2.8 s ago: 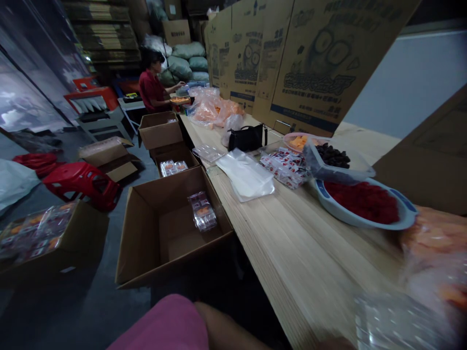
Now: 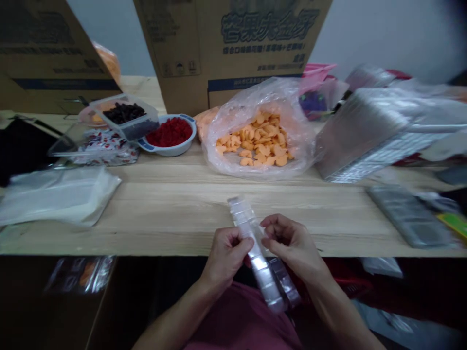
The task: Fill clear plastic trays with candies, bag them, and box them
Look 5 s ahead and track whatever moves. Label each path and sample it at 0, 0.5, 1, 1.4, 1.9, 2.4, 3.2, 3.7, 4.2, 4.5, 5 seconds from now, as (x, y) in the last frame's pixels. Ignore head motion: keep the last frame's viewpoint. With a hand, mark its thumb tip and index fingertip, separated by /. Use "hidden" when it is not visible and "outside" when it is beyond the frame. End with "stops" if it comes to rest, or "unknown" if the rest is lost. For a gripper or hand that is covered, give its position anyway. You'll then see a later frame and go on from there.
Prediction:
small stack of clear plastic trays: (255, 255) (269, 251) (271, 249) (270, 251) (274, 254) (270, 252) (275, 252) (274, 253) (274, 254) (267, 258) (265, 251)
clear plastic tray: (276, 261) (363, 215) (364, 220) stops
clear plastic tray: hidden hidden hidden hidden hidden (318, 216) (328, 220) stops
clear plastic tray: hidden hidden hidden hidden hidden hidden hidden hidden hidden (293, 256) (293, 217)
left hand: (255, 239)/(249, 253) (268, 234)/(262, 251) (268, 235)/(268, 246) (267, 237)/(267, 248) (276, 242)/(269, 257) (273, 239)/(261, 255) (273, 236)/(272, 249) (269, 242)/(270, 251) (274, 243)/(270, 256) (267, 242)/(260, 257) (261, 237)/(260, 247)
right hand: (260, 239)/(260, 228) (343, 218)/(336, 212) (279, 237)/(272, 226) (271, 240)/(268, 228) (275, 252)/(275, 234) (313, 229)/(306, 217) (276, 240)/(275, 234) (273, 240)/(274, 235) (273, 254)/(275, 234) (284, 240)/(287, 227) (267, 233)/(267, 232)

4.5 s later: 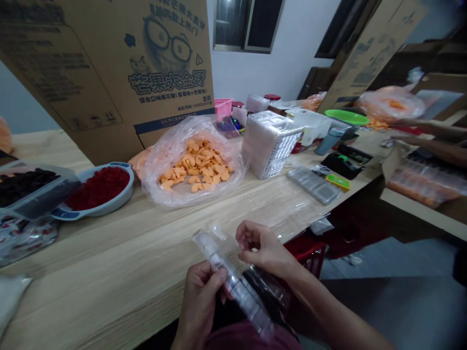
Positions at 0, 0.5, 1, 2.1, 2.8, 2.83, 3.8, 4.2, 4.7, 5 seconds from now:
small stack of clear plastic trays: (232, 284) (229, 276) (227, 278) (183, 304) (185, 300) (186, 300) (123, 339) (112, 338) (116, 336) (109, 349)
clear plastic tray: (252, 267) (246, 226) (246, 226) (246, 226) (246, 226) (246, 226) (246, 226) hidden hidden hidden
clear plastic tray: hidden hidden hidden hidden hidden hidden outside (90, 328) stops
left hand: (227, 267)/(227, 286) (221, 264)/(224, 275) (220, 268)/(223, 278) (178, 283)/(178, 303) (177, 285)/(181, 296) (177, 285)/(182, 296) (124, 314)/(117, 337) (112, 312)/(109, 334) (112, 316)/(117, 328) (113, 312)/(109, 335)
right hand: (240, 256)/(238, 242) (224, 258)/(226, 254) (219, 265)/(225, 259) (207, 261)/(204, 256) (181, 281)/(188, 273) (181, 281)/(188, 273) (143, 300)/(155, 288) (123, 307)/(136, 297) (104, 327)/(125, 307) (90, 349)/(117, 314)

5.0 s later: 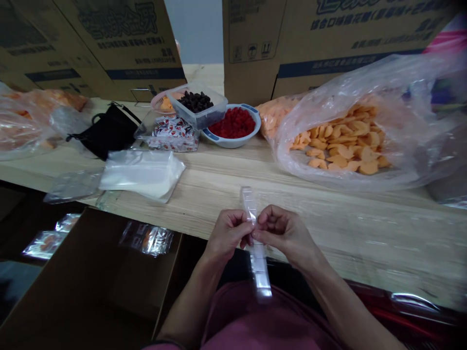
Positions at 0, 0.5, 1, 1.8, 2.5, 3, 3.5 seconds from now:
small stack of clear plastic trays: (256, 243) (212, 230) (212, 224) (185, 208) (178, 204) hidden hidden
clear plastic tray: hidden (234, 228) (223, 215) (223, 215) hidden hidden hidden
left hand: (258, 222)/(250, 233) (213, 208)/(206, 219) (212, 205)/(211, 214) (188, 201)/(185, 205) (172, 182)/(176, 185) unknown
right hand: (251, 235)/(261, 226) (238, 216)/(239, 214) (213, 212)/(220, 210) (185, 204)/(192, 202) (187, 195)/(190, 191) stops

